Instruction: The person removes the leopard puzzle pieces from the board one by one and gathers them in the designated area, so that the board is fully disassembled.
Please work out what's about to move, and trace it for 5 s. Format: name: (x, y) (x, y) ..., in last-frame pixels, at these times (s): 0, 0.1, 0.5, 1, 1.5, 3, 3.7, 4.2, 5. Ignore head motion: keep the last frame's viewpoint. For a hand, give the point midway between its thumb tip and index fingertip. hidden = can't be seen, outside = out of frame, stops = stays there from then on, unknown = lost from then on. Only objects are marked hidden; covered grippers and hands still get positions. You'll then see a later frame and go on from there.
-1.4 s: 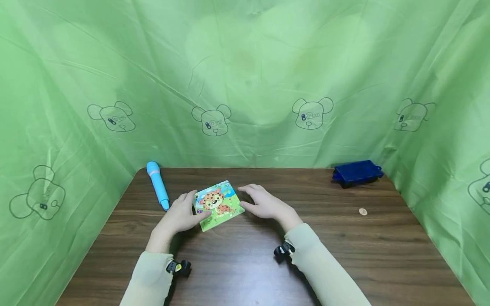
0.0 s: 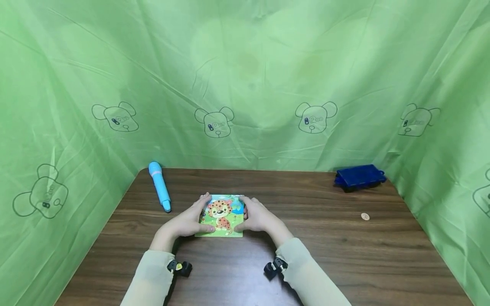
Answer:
right hand: (235, 213) (235, 212) (234, 209) (233, 211) (233, 213) (235, 207) (235, 204) (236, 202) (242, 202)

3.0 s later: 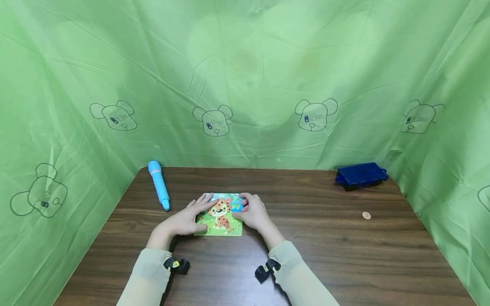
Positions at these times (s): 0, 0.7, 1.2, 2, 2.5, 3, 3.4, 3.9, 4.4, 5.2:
blue and green corner puzzle piece: (237, 201) (237, 200) (236, 200) (239, 201) (272, 185) (314, 189) (320, 193) stops
right hand: (234, 207) (234, 203) (235, 201) (241, 201) (277, 186) (318, 187) (325, 192) (326, 194) (325, 195) (305, 186)

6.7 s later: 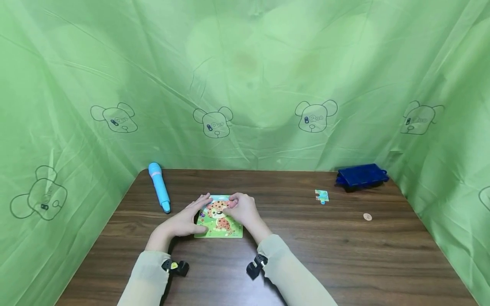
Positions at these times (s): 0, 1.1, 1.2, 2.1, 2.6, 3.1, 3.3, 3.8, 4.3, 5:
orange spotted edge puzzle piece: (222, 201) (223, 202) (223, 201) (222, 201) (223, 202) (222, 202) (222, 201) (229, 202) (256, 199) (287, 192)
right hand: (224, 207) (224, 205) (224, 204) (223, 205) (223, 205) (221, 208) (222, 206) (231, 206) (258, 201) (289, 193)

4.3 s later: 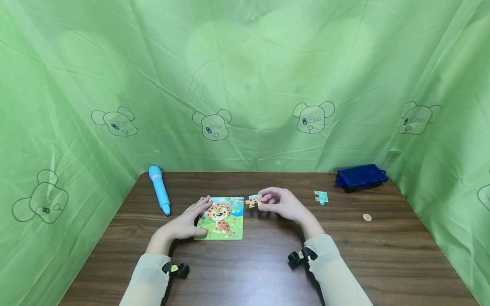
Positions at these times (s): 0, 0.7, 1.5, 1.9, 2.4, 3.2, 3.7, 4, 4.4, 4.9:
orange spotted edge puzzle piece: (255, 201) (286, 194) (300, 196) stops
right hand: (257, 202) (289, 194) (303, 197) (303, 196) (303, 197) (302, 192) (275, 192) (264, 197) (245, 205) (218, 209)

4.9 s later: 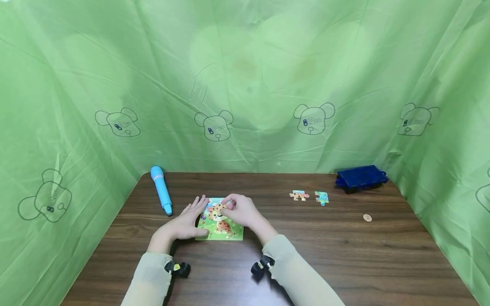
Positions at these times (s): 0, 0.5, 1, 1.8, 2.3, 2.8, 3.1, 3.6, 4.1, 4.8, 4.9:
sky and leopard ear corner puzzle piece: (211, 204) (211, 204) (211, 204) (211, 204) (211, 204) (212, 204) (212, 204) (213, 204) (223, 199) (273, 186) (274, 188)
right hand: (220, 209) (216, 208) (214, 210) (214, 209) (212, 208) (213, 205) (212, 205) (213, 205) (224, 199) (275, 186) (277, 187)

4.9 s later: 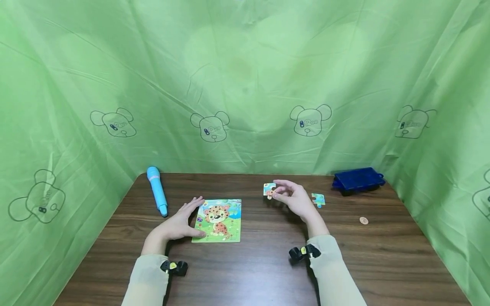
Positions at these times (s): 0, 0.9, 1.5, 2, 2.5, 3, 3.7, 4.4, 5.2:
right hand: (273, 189) (276, 193) (277, 194) (277, 194) (275, 194) (271, 191) (234, 214) (231, 220) (233, 222)

